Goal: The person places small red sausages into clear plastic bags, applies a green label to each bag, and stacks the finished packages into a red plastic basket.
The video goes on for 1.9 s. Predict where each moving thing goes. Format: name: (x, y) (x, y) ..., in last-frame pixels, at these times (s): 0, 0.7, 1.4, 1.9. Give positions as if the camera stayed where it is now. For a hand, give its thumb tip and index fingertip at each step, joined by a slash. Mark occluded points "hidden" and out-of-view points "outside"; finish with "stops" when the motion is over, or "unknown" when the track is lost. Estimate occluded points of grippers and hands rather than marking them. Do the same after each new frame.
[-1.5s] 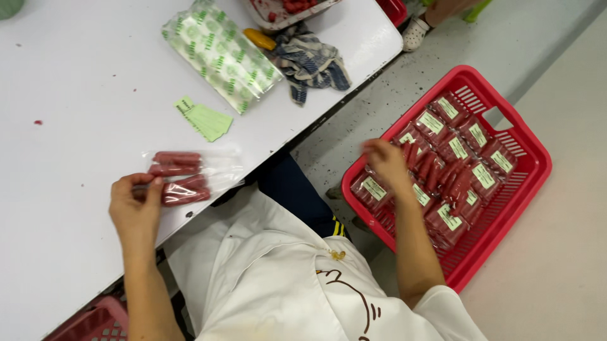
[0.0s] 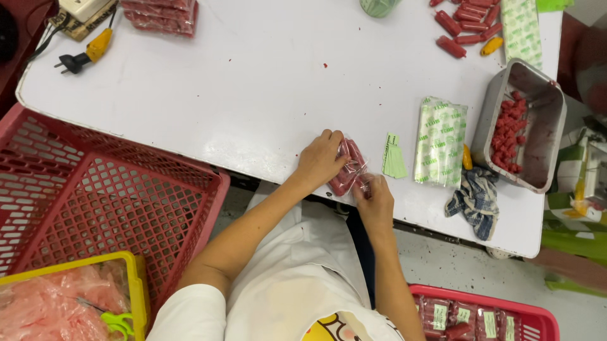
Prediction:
clear plastic bag of red sausages: (347, 168) (350, 166) (346, 157) (336, 159)
left hand: (347, 160)/(340, 144) (342, 146)/(336, 140) (379, 209)/(372, 180) (327, 196)/(329, 180)
right hand: (352, 184)/(360, 178) (366, 196)/(371, 179) (381, 204)/(392, 206) (343, 177)/(350, 158)

